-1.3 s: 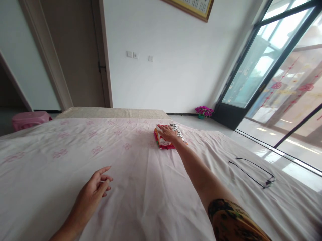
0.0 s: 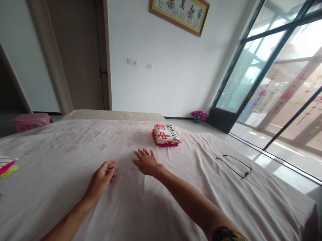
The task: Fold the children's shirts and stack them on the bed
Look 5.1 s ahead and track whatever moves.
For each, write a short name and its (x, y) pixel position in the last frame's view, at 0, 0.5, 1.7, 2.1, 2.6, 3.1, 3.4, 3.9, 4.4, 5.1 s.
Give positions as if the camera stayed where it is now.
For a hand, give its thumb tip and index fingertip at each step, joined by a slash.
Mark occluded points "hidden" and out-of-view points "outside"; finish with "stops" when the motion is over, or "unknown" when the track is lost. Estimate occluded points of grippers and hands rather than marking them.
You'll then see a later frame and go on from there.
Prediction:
red and white striped shirt: (4, 161) (4, 161) (58, 141) (92, 170) (95, 168) (102, 164) (115, 168) (109, 172) (99, 179) (89, 178)
left hand: (116, 167)/(116, 162) (34, 164)/(29, 153) (42, 144)/(48, 146) (52, 162)/(54, 159) (63, 170)/(66, 160) (67, 173)/(76, 167) (99, 169)/(99, 174) (87, 150)/(88, 149) (74, 159)/(71, 162) (64, 154)/(65, 156)
right hand: (133, 160)/(134, 152) (134, 164)/(134, 156) (138, 161)/(136, 155) (139, 157)/(137, 156) (135, 163)/(133, 159) (136, 156)/(133, 157) (149, 150)/(147, 151) (151, 148)/(150, 148) (136, 162)/(135, 162) (139, 166)/(138, 170)

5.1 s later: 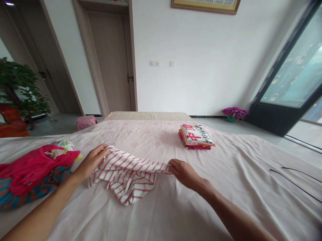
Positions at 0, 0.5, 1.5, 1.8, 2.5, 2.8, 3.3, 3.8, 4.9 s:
red and white striped shirt: (129, 173) (137, 154) (138, 162) (138, 165) (143, 143) (144, 152) (144, 165) stops
left hand: (111, 150)/(111, 151) (110, 137)/(108, 134) (91, 168)/(93, 172) (96, 145)/(99, 145) unknown
right hand: (171, 168)/(170, 171) (169, 127)/(168, 125) (181, 172)/(183, 171) (169, 147)/(171, 147) (175, 152)/(172, 152) (179, 167)/(177, 169) (164, 153)/(160, 151) (157, 146)/(159, 139) (174, 166)/(175, 156)

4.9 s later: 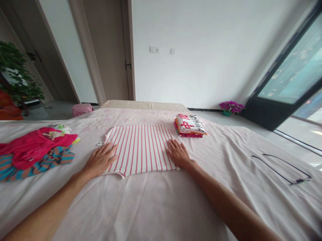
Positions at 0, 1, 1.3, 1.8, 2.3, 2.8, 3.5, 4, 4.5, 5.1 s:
red and white striped shirt: (141, 148) (137, 147) (138, 141) (137, 140) (140, 140) (140, 139) (138, 146) (138, 146) (137, 148) (137, 151)
left hand: (115, 157)/(116, 146) (92, 171)/(97, 171) (102, 149)/(103, 149) (103, 149)/(104, 146) (118, 156)/(125, 151) (106, 157)/(119, 152) (138, 161)/(141, 150) (111, 146)/(114, 143) (112, 132)/(110, 131) (107, 146)/(111, 142)
right hand: (167, 150)/(168, 141) (174, 164)/(174, 166) (171, 143)/(170, 145) (164, 142)/(164, 141) (161, 149)/(158, 146) (168, 150)/(163, 151) (146, 162)/(145, 149) (163, 142)/(161, 140) (161, 130)/(161, 128) (166, 141)/(161, 140)

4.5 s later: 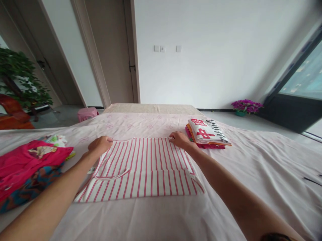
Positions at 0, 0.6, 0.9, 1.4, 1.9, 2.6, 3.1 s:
red and white striped shirt: (143, 166) (143, 173) (143, 171) (144, 172) (141, 170) stops
left hand: (112, 143)/(111, 142) (104, 164)/(110, 159) (99, 165)/(104, 164) (127, 171)/(131, 168) (140, 168)/(141, 168) (153, 159)/(153, 158) (154, 166)/(153, 154)
right hand: (171, 139)/(170, 137) (180, 157)/(173, 155) (181, 158)/(176, 160) (183, 161)/(176, 163) (196, 157)/(186, 156) (173, 153)/(169, 149) (167, 161)/(172, 150)

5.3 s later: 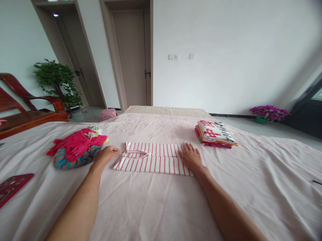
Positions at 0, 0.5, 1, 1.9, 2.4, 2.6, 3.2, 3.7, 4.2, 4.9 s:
right hand: (180, 151)/(184, 145) (180, 151)/(184, 145) (180, 151)/(184, 145) (180, 151)/(184, 145) (172, 155)/(175, 146) (178, 153)/(181, 146) (192, 150)/(198, 153) (192, 154)/(190, 155) (186, 145)/(184, 151) (176, 149)/(174, 147)

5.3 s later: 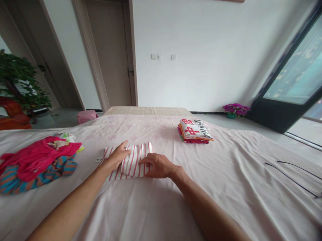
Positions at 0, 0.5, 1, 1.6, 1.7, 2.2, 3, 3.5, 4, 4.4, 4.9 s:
red and white striped shirt: (128, 161) (126, 162) (125, 162) (125, 162) (125, 162) (125, 162) (151, 157) (134, 162) stops
left hand: (133, 150)/(129, 142) (125, 153)/(130, 144) (137, 165)/(138, 155) (137, 153)/(141, 148) (141, 152)/(143, 148) (143, 154)/(139, 147) (159, 145)/(159, 141) (130, 147)/(135, 149) unknown
right hand: (146, 175)/(140, 164) (146, 169)/(141, 168) (147, 159)/(146, 149) (145, 161)/(144, 150) (145, 161)/(145, 150) (154, 152)/(155, 148) (166, 145)/(166, 145) (140, 140)/(140, 137) (139, 158)/(141, 147) (139, 154)/(139, 146) (149, 151)/(151, 145)

